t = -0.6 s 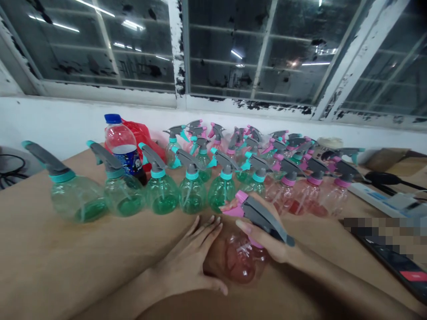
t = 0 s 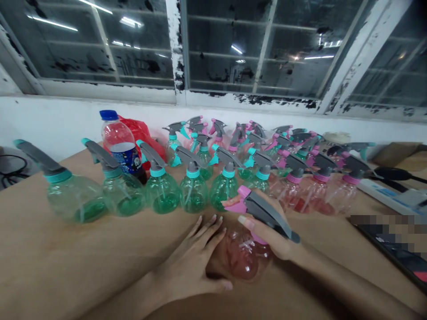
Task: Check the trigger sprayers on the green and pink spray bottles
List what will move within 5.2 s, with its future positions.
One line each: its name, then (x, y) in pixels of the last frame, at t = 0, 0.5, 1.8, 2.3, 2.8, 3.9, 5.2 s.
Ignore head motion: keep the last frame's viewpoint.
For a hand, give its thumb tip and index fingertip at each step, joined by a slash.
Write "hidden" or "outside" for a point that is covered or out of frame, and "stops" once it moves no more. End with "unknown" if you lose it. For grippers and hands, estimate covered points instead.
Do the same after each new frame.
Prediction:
right hand: (241, 220)/(237, 209) (241, 219)/(232, 207) (239, 222)/(231, 201) (239, 219)/(234, 211) (237, 218)/(232, 204) (237, 217)/(233, 210) (239, 215)/(232, 200)

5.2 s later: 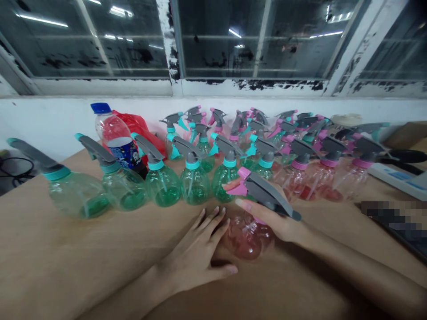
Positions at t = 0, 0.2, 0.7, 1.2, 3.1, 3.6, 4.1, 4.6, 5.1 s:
pink spray bottle: (252, 226) (252, 227) (254, 232) (254, 231) (378, 174) stops
green spray bottle: (71, 188) (71, 188) (71, 188) (71, 188) (71, 188) (71, 188) (71, 188) (72, 197) (88, 268)
left hand: (238, 274)/(230, 222) (237, 274)/(230, 223) (236, 273)/(230, 224) (233, 270)/(233, 220) (335, 239)/(356, 215) (290, 246)/(302, 215) (28, 255)/(35, 240) (92, 205)/(70, 189) (125, 297)/(108, 249)
right hand: (240, 205)/(232, 190) (239, 204)/(234, 196) (238, 214)/(237, 206) (241, 239)/(237, 196) outside (337, 239)/(318, 225) (131, 259)/(121, 244) (76, 258)/(67, 250) (91, 289)/(119, 206)

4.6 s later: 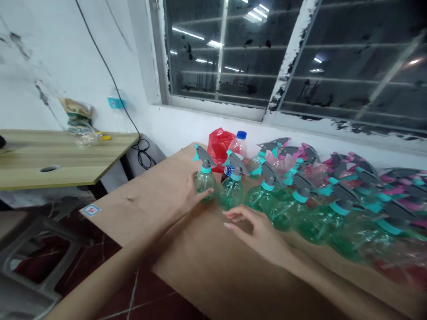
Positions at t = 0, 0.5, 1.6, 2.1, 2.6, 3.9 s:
green spray bottle: (205, 180) (256, 240) outside outside outside (424, 266)
left hand: (211, 189)/(199, 173) (268, 273)/(242, 230) outside/(341, 255) unknown
right hand: (230, 226)/(227, 219) (260, 255)/(265, 205) (409, 255)/(401, 255) (401, 255)/(385, 231) (395, 254)/(382, 236) (395, 254)/(380, 230)

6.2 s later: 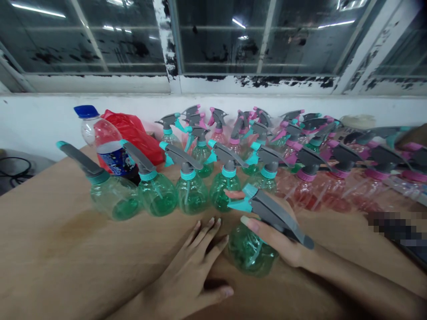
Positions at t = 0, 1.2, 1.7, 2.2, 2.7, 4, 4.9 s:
green spray bottle: (255, 238) (256, 243) (123, 317) (0, 277) (52, 214) (62, 198) (62, 198)
green spray bottle: (111, 191) (111, 191) (111, 191) (111, 191) (108, 203) (213, 284) (256, 253)
left hand: (231, 294)/(230, 240) (230, 289)/(219, 225) outside/(152, 270) (12, 291)/(8, 252) (59, 221)/(53, 198) outside/(204, 275) (231, 296)/(225, 230)
right hand: (245, 223)/(234, 200) (244, 230)/(233, 210) (89, 313)/(66, 281) outside/(20, 199) (68, 177)/(97, 164) outside/(196, 261) (252, 241)/(240, 231)

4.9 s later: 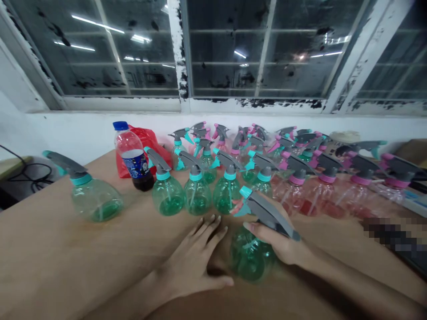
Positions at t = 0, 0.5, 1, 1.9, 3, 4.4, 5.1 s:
right hand: (248, 226)/(238, 216) (245, 223)/(232, 202) (244, 223)/(231, 196) (243, 219)/(232, 200) (245, 220)/(242, 218) (244, 219)/(243, 214) (243, 217)/(238, 197)

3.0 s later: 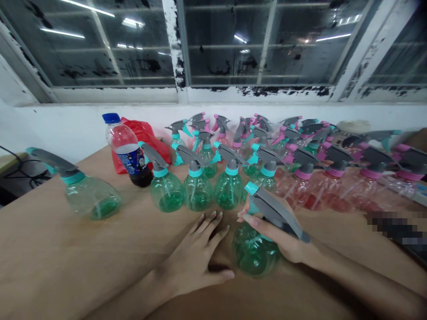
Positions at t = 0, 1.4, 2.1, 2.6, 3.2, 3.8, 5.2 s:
green spray bottle: (258, 239) (256, 238) (256, 236) (256, 236) (257, 238) (239, 244) (89, 256)
left hand: (234, 280)/(228, 228) (233, 279)/(229, 227) (234, 279)/(229, 228) (233, 279)/(228, 227) (233, 278)/(229, 227) (237, 294)/(229, 224) (108, 268)/(102, 228)
right hand: (248, 219)/(245, 217) (247, 219)/(246, 214) (247, 216)/(240, 195) (248, 218)/(239, 200) (248, 218)/(240, 205) (231, 222)/(222, 200) (72, 249)/(84, 204)

